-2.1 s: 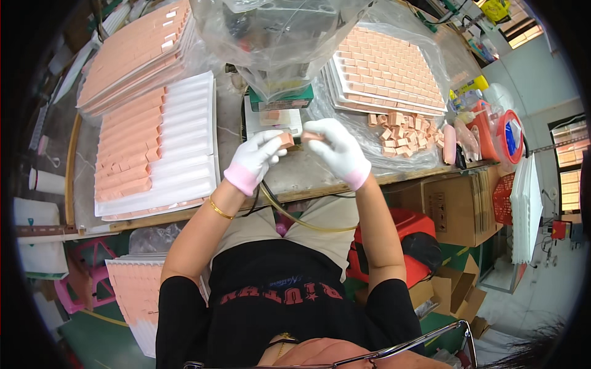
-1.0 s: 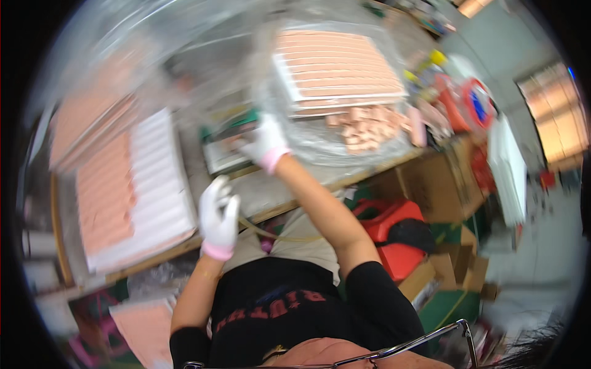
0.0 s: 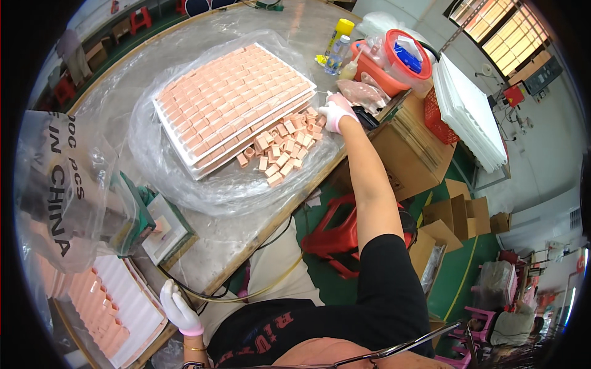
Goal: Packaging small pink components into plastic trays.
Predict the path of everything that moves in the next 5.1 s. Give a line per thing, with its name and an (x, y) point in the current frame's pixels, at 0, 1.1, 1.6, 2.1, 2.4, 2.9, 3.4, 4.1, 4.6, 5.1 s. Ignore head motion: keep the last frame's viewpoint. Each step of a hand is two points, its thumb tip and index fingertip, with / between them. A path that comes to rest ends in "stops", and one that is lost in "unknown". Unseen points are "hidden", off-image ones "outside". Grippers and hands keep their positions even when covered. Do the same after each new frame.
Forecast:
pink plastic cap shell: hidden hidden (109, 305) (173, 251) (190, 248) (178, 207) (169, 214) hidden hidden hidden
small pink plastic insert: hidden hidden (235, 178) (171, 251) (185, 254) hidden hidden hidden hidden hidden
pink plastic cap shell: hidden hidden hidden hidden hidden (107, 297) (97, 295) (165, 269) (155, 230) (156, 230)
small pink plastic insert: hidden hidden hidden hidden hidden hidden (246, 172) (178, 249) hidden hidden
pink plastic cap shell: hidden hidden hidden hidden hidden hidden hidden hidden (101, 291) (141, 273)
left hand: (173, 295)/(170, 282) (153, 310)/(140, 301) (113, 311)/(104, 299) (162, 267)/(161, 249) (176, 262)/(179, 245) (114, 296)/(105, 286) (105, 297)/(101, 287) (169, 264)/(168, 241) (106, 294)/(99, 284) (152, 271)/(146, 253)
right hand: (329, 124)/(320, 115) (251, 173)/(246, 166) (238, 180)/(236, 172) (180, 259)/(167, 247) (189, 263)/(166, 251) (174, 217)/(175, 206) (243, 179)/(244, 164) (183, 267)/(173, 249) (165, 226)/(163, 211) (218, 192)/(209, 180)

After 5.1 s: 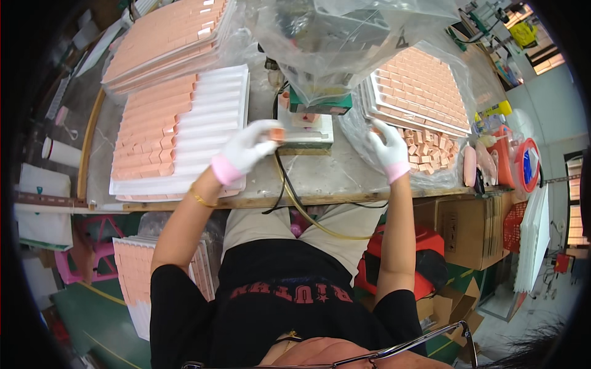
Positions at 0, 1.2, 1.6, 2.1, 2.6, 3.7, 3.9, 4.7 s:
pink plastic cap shell: (277, 135) (309, 118) (309, 118) (309, 118) hidden hidden hidden hidden
pink plastic cap shell: hidden (170, 111) (260, 122) (314, 139) (310, 128) hidden hidden hidden
small pink plastic insert: hidden hidden (396, 143) (326, 133) hidden hidden hidden hidden
bunch of pink caps: hidden hidden hidden hidden hidden (292, 114) (296, 109) (306, 126)
left hand: (271, 143)/(276, 126) (168, 118)/(170, 106) (251, 125)/(258, 112) (302, 142)/(316, 131) (271, 108)/(262, 92) (273, 112)/(269, 98) (279, 113)/(276, 97) (306, 141)/(309, 116)
right hand: (371, 137)/(371, 123) (323, 117)/(335, 108) (398, 146)/(404, 143) (319, 141)/(326, 121) (305, 141)/(313, 131) (308, 129)/(326, 109) (303, 125)/(319, 96) (309, 141)/(311, 119)

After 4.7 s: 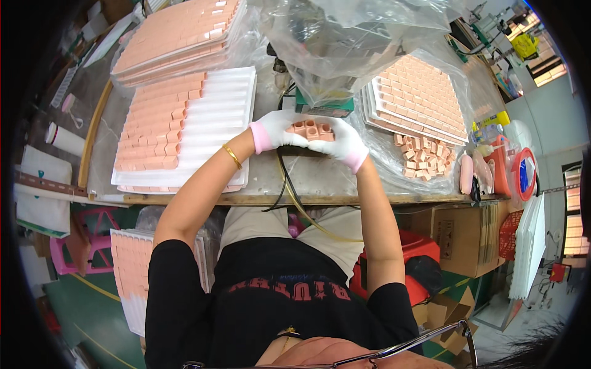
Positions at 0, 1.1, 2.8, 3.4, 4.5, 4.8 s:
bunch of pink caps: (311, 130) (300, 142) (173, 269) (162, 295) hidden hidden
left hand: (310, 144)/(314, 121) (134, 297)/(133, 299) (169, 275)/(171, 265) (155, 294)/(152, 294) (164, 296)/(151, 290) (143, 220)/(125, 214)
right hand: (313, 145)/(316, 123) (301, 147)/(297, 131) (176, 278)/(174, 268) (188, 300)/(180, 300) (185, 240)/(175, 225) (249, 205)/(240, 190)

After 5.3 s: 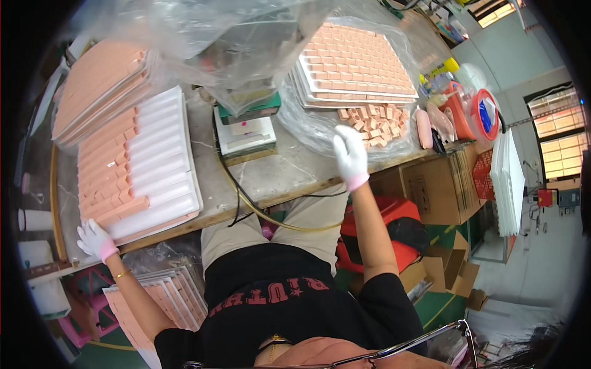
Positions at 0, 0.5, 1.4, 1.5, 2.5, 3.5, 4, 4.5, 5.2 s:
row of pink cap shells: (120, 210) (136, 206) (132, 204) (132, 204) (132, 204) (132, 204) (132, 204) hidden hidden
pink plastic cap shell: hidden (97, 218) (257, 151) (255, 150) hidden hidden hidden hidden hidden
small pink plastic insert: hidden (346, 118) (268, 147) (260, 144) hidden hidden hidden hidden hidden
pink plastic cap shell: hidden hidden hidden hidden (158, 197) (259, 152) (274, 129) (248, 124) (248, 124)
pink plastic cap shell: hidden hidden hidden hidden hidden hidden hidden (144, 201) (257, 155)
left hand: (92, 221)/(86, 222) (101, 215)/(93, 213) (238, 151)/(250, 143) (238, 152)/(255, 146) (153, 204)/(155, 186) (245, 152)/(258, 145) (223, 191)/(221, 169) (141, 210)/(143, 190) (245, 151)/(249, 146)
right hand: (334, 141)/(337, 131) (344, 120)/(352, 119) (262, 160)/(263, 132) (259, 157)/(262, 131) (332, 114)/(341, 109) (267, 162)/(271, 146) (270, 136)/(277, 126) (291, 117)/(300, 108) (265, 165)/(267, 149)

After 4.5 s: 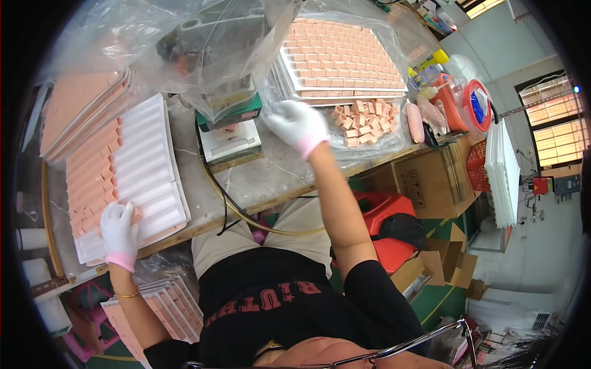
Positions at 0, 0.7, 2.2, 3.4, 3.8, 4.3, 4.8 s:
pink plastic cap shell: (132, 214) (242, 160) (236, 127) (236, 127) hidden hidden hidden
pink plastic cap shell: hidden (148, 209) (173, 184) (214, 181) (249, 124) (235, 128) (235, 128)
small pink plastic insert: hidden hidden (344, 113) (223, 177) hidden hidden hidden
pink plastic cap shell: hidden hidden hidden hidden hidden (102, 235) (185, 173)
small pink plastic insert: hidden hidden hidden hidden hidden (364, 110) (250, 159)
left hand: (130, 223)/(130, 203) (228, 156)/(232, 151) (172, 185)/(172, 177) (197, 179)/(211, 166) (103, 234)/(94, 237) (106, 227)/(97, 229) (168, 184)/(168, 169)
right hand: (275, 118)/(284, 108) (249, 170)/(250, 153) (336, 113)/(349, 113) (220, 184)/(217, 168) (235, 131)/(243, 119) (358, 111)/(368, 108) (256, 167)/(253, 146)

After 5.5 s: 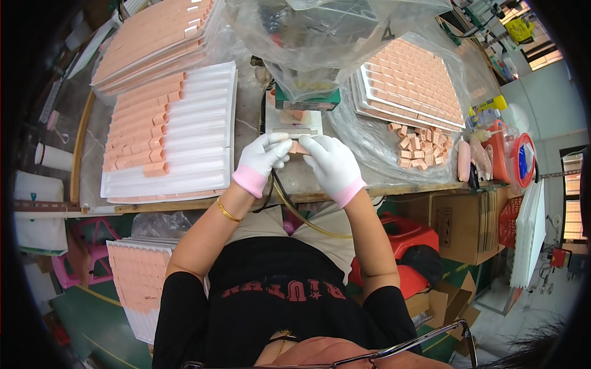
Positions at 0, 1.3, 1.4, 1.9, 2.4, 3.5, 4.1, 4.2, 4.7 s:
bunch of pink caps: hidden (290, 116) (291, 115) (301, 119) (207, 202) (136, 306) (132, 309) (134, 311) (127, 324)
bunch of pink caps: hidden hidden (309, 115) (319, 119) (326, 144) (266, 166) (268, 166) (267, 167) (197, 247)
left hand: (284, 141)/(287, 137) (280, 113)/(270, 91) (283, 116)/(270, 90) (303, 133)/(301, 113) (239, 189)/(232, 163) (131, 313)/(127, 312) (136, 306)/(125, 309) (131, 307)/(123, 312) (166, 252)/(169, 239)
right hand: (307, 158)/(304, 140) (308, 119)/(320, 108) (302, 117)/(313, 102) (305, 136)/(307, 107) (319, 163)/(317, 125) (265, 187)/(256, 147) (265, 186)/(259, 147) (266, 187)/(259, 149) (206, 256)/(181, 239)

